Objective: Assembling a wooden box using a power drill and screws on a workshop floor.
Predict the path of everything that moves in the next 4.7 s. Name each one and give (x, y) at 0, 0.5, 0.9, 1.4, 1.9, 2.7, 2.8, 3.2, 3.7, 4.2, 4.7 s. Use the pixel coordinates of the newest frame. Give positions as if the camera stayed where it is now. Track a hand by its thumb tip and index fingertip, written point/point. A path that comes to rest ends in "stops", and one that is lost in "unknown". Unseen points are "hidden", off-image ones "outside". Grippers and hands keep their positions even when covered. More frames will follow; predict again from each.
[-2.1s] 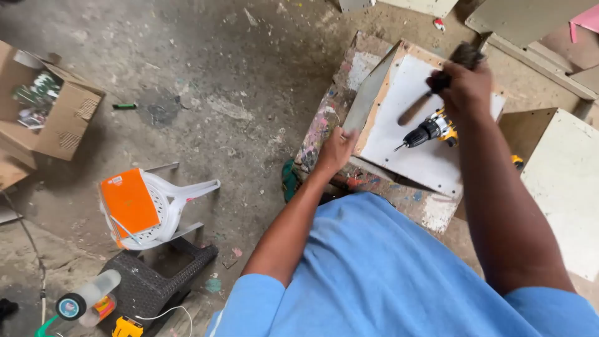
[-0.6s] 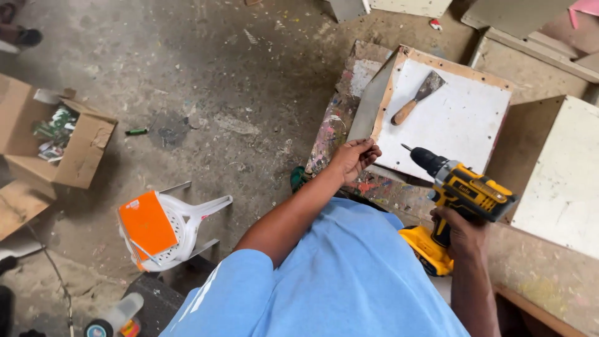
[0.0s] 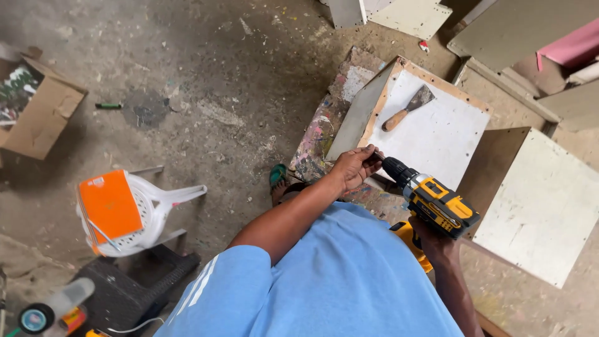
yellow and black cordless drill: (435, 206) (427, 200) (417, 186) (405, 162) (411, 158) (415, 160) (409, 159) (409, 157) (409, 155) stops
left hand: (374, 144)/(378, 150) (366, 161)/(374, 158) (360, 159)/(368, 155) (346, 158)/(354, 164) (401, 125)/(406, 127) (405, 125)/(411, 128) (398, 126)/(407, 128) (402, 125)/(407, 127) (401, 120)/(406, 124) (399, 122)/(404, 125) (395, 122)/(402, 125)
right hand: (403, 219)/(423, 196) (418, 218)/(419, 202) (413, 207)/(411, 187) (402, 187)/(405, 175) (392, 171)/(396, 168) (396, 169)/(402, 169) (393, 171)/(398, 172) (395, 170)/(399, 171) (391, 169)/(392, 167) stops

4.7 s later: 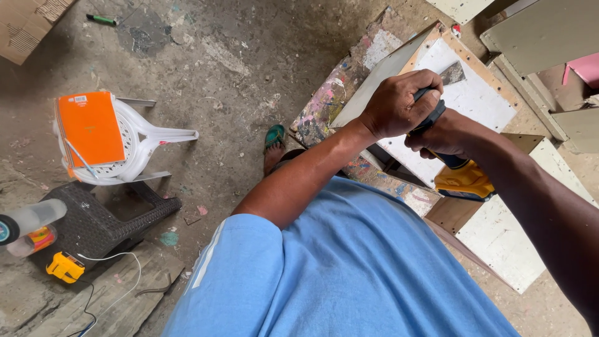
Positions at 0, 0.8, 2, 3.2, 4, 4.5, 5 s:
yellow and black cordless drill: (432, 129) (438, 129) (486, 168) (463, 168) (455, 170) stops
left hand: (435, 89)/(441, 95) (443, 97)/(446, 98) (364, 123)/(360, 118) (505, 138)/(492, 152) (488, 154)/(482, 152) (482, 143)/(468, 150) (484, 144)/(476, 152)
right hand: (411, 145)/(411, 141) (416, 144)/(417, 144) (464, 186)/(464, 172) (442, 184)/(444, 181) (423, 176)/(439, 182) (427, 178)/(432, 180) (427, 177)/(428, 174)

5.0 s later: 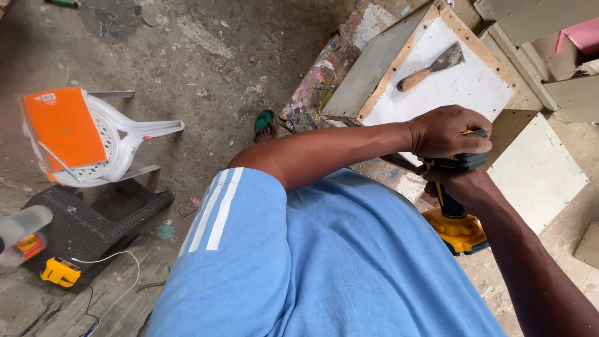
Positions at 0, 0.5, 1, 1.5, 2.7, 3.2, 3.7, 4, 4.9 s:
yellow and black cordless drill: (451, 166) (452, 163) (450, 166) (450, 168) (449, 174) (479, 163) (470, 108) (461, 103) (461, 103)
left hand: (488, 144)/(478, 149) (486, 138)/(474, 146) (487, 145)/(476, 150) (487, 149)/(479, 153) (491, 162)/(482, 159) (447, 101)/(434, 108) (384, 135)/(384, 132) (378, 134)/(376, 129) (385, 130)/(361, 133)
right hand: (426, 173)/(426, 170) (428, 173)/(420, 168) (423, 174)/(419, 167) (425, 175)/(420, 169) (425, 181)/(422, 174) (460, 184)/(456, 165) (471, 141)/(497, 93) (491, 124)/(511, 88) (457, 153)/(452, 153)

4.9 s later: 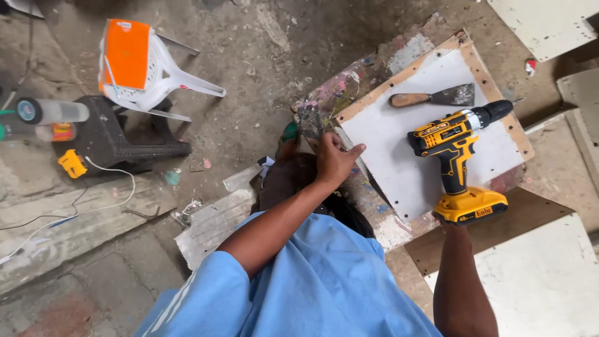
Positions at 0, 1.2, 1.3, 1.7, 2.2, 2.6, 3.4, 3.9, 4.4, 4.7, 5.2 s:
black and yellow screwdriver: hidden (362, 178) (361, 178) (357, 172) (350, 171) (344, 176) (346, 162) (343, 161) (351, 161) (346, 161) (349, 157)
left hand: (360, 148)/(337, 143) (353, 131)/(352, 141) (352, 132)/(353, 142) (356, 136)/(349, 145) (357, 135)/(355, 150) (356, 135)/(350, 144) (355, 136)/(350, 150) (358, 136)/(352, 155) (356, 134)/(355, 148) (357, 134)/(356, 147) (354, 132)/(349, 141)
right hand: (441, 210)/(438, 209) (364, 189)/(375, 183) (365, 189)/(376, 182) (362, 180)/(372, 179) (353, 179)/(361, 178) (340, 190)/(351, 179) (349, 168)/(356, 171) (332, 169)/(358, 151) (350, 170)/(370, 168) (343, 155)/(379, 157) (357, 167)/(375, 145)

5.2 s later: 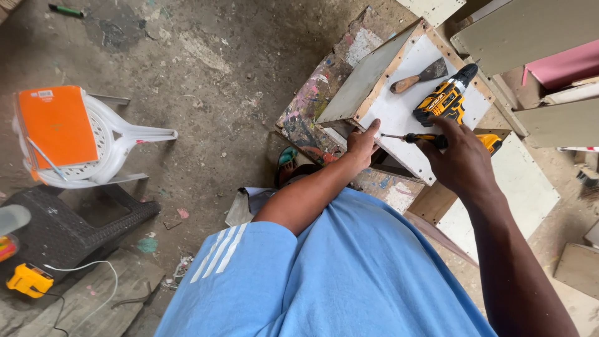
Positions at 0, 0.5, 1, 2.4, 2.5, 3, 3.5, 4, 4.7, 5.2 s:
black and yellow screwdriver: (411, 138) (411, 138) (409, 142) (426, 140) (431, 137) (431, 141) (431, 138) (429, 139) (419, 142) (421, 141)
left hand: (378, 118)/(363, 129) (376, 120)/(367, 130) (377, 119)/(375, 130) (412, 146)/(411, 143) (417, 150)/(421, 136) (414, 150)/(414, 143) (416, 147)/(426, 139) (414, 143)/(426, 139) (409, 155)/(432, 119) (418, 162)/(433, 140)
right hand: (425, 142)/(431, 119) (425, 148)/(423, 144) (424, 153)/(425, 143) (437, 146)/(414, 134) (427, 145)/(422, 128) (434, 148)/(422, 140) (437, 143)/(426, 126) (432, 142)/(425, 140) (418, 150)/(412, 138) (426, 141)/(422, 140)

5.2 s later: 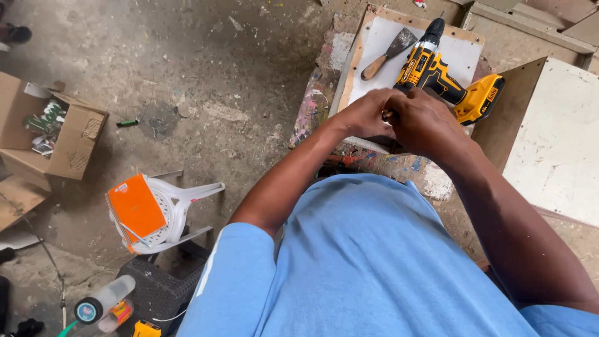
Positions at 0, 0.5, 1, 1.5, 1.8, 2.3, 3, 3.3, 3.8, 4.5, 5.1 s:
black and yellow screwdriver: (387, 115) (389, 109) (389, 99) (398, 118) (390, 115) (387, 115) (393, 103) (407, 112) (422, 117) (437, 122) (405, 119)
left hand: (400, 135)/(406, 110) (399, 122)/(394, 110) (390, 112)/(383, 103) (395, 137)/(395, 122) (394, 128)/(396, 122) (391, 126)/(413, 106) (392, 125)/(394, 96) (375, 127)/(373, 124) (372, 122)/(370, 120) (360, 106)/(361, 108) (389, 69)/(373, 56)
right hand: (390, 114)/(390, 114) (392, 106)/(400, 102) (384, 100)/(399, 96) (389, 119)/(397, 102) (404, 122)/(391, 119) (408, 120)/(383, 112) (412, 106)/(398, 103) (426, 121)/(414, 103) (440, 115)/(441, 108) (461, 136)/(459, 135) (422, 144)/(413, 132)

